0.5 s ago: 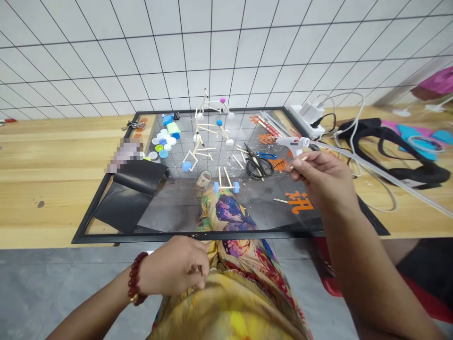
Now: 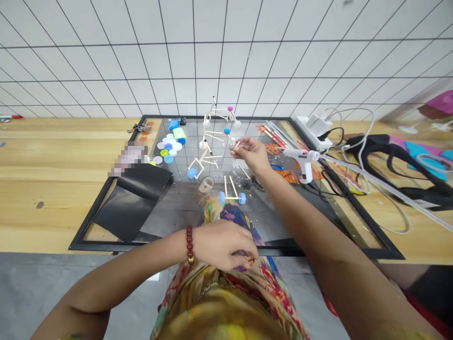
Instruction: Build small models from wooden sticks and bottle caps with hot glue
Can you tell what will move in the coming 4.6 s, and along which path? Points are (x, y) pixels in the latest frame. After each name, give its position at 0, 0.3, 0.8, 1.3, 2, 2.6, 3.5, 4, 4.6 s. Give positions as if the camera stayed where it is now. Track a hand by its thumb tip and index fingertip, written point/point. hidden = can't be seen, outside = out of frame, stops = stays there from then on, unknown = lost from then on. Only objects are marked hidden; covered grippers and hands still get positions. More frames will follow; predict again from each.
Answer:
short wooden stick: (236, 146) (232, 142) (231, 142) (227, 140) (245, 155) (249, 154) (244, 149) (229, 145) (228, 139)
left hand: (251, 265)/(255, 265) (244, 275)/(251, 279) (244, 271)/(248, 276) (242, 271)/(249, 275) (239, 258)/(247, 268) (241, 257)/(246, 265) (239, 228)/(248, 234) (240, 230)/(247, 235) (239, 231)/(247, 239)
right hand: (230, 146)/(236, 143) (231, 140)/(234, 140) (229, 140)/(233, 142) (228, 142)/(230, 142) (245, 161)/(250, 158) (252, 154)/(253, 154) (246, 153)/(246, 153) (228, 143)/(233, 141) (231, 138)/(231, 139)

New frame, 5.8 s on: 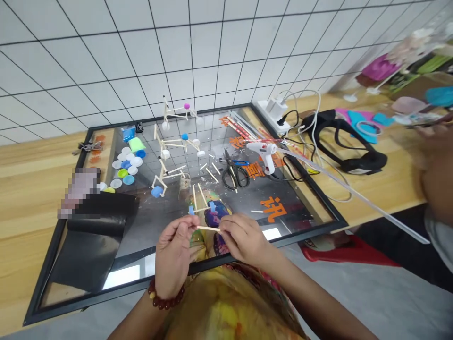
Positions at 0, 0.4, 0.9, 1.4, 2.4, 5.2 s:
short wooden stick: (208, 229) (166, 223) (176, 232) (207, 224) (256, 249) (227, 207)
black scissors: (233, 173) (233, 173) (227, 173) (266, 192) (292, 202) hidden
left hand: (186, 224)/(189, 219) (176, 223)/(182, 222) (181, 232)/(189, 232) (212, 226)/(220, 226) (246, 248)/(260, 249) (230, 208)/(234, 217)
right hand: (223, 229)/(218, 229) (228, 198)/(230, 201) (235, 175)/(239, 177) (266, 193)/(258, 193) (271, 217)/(269, 210) unknown

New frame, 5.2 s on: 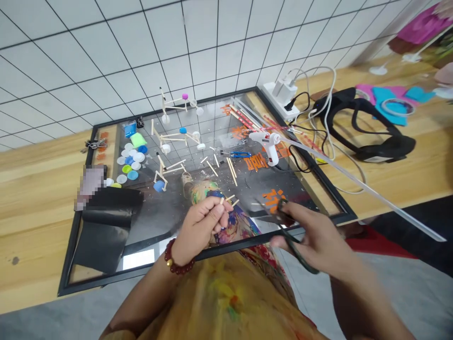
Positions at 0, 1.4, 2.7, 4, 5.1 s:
short wooden stick: (222, 202) (233, 216) (241, 212) (211, 195) (214, 201)
black scissors: hidden (252, 230) (256, 224) (268, 196) (235, 208)
left hand: (224, 203)/(229, 212) (237, 217)/(237, 231) (241, 215)/(244, 226) (215, 188)/(222, 188) (215, 197)/(222, 201)

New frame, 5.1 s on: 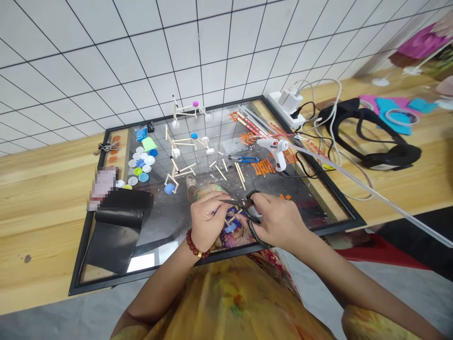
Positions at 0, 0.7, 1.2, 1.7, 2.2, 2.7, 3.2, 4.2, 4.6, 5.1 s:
short wooden stick: (228, 203) (229, 194) (217, 194) (221, 200) (218, 194) (214, 186) (212, 167) (198, 146) stops
black scissors: (248, 211) (262, 196) (275, 194) (272, 205) hidden hidden hidden hidden hidden hidden
left hand: (228, 199)/(235, 203) (234, 195)/(235, 192) (223, 191)/(224, 189) (226, 195)/(222, 197) (222, 194)/(218, 196) (217, 189)/(215, 192) (211, 185)/(212, 189) (214, 186)/(216, 190) stops
right hand: (242, 211)/(254, 212) (255, 194)/(266, 197) (274, 197)/(282, 199) (273, 201)/(268, 199) (215, 195)/(218, 191) (210, 184)/(218, 182) (205, 172)/(213, 168) (201, 145)/(203, 146) (198, 144)/(202, 145) (197, 144)/(200, 145)

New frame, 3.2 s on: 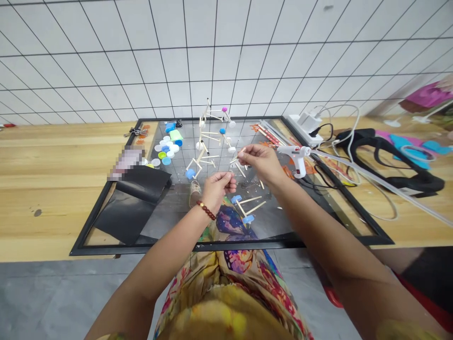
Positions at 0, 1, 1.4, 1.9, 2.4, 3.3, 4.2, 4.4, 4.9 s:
short wooden stick: (241, 153) (223, 141) (222, 140) (221, 141) (221, 141) (234, 175) (233, 174) (230, 173) (232, 177)
black scissors: hidden hidden hidden hidden hidden (295, 201) (263, 184) (253, 182) (251, 185)
right hand: (234, 155)/(239, 156) (226, 140)/(227, 142) (224, 139)/(226, 142) (222, 139)/(224, 141) (224, 139)/(226, 141) (301, 208)/(303, 206) (251, 187)/(263, 184) (243, 184)/(253, 180) (239, 188)/(251, 186)

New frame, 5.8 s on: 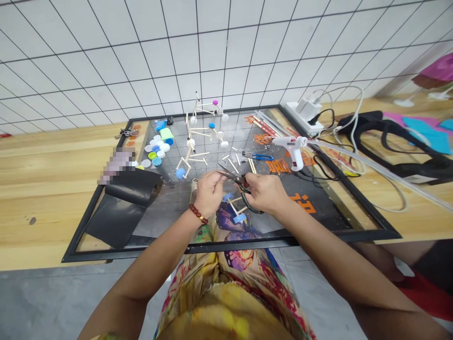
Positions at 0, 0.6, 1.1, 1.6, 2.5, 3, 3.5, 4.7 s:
short wooden stick: (222, 177) (233, 175) (224, 175) hidden hidden (217, 172) hidden (239, 138)
black scissors: (242, 185) (251, 172) (245, 184) (299, 192) (301, 201) (301, 201) (301, 201) hidden
left hand: (225, 177)/(231, 183) (233, 173)/(238, 176) (229, 174)/(231, 180) (219, 171)/(215, 184) (212, 165)/(216, 179) (218, 166)/(218, 175) unknown
right hand: (240, 189)/(245, 187) (243, 173)/(251, 179) (240, 184)/(248, 182) (288, 193)/(302, 196) unknown

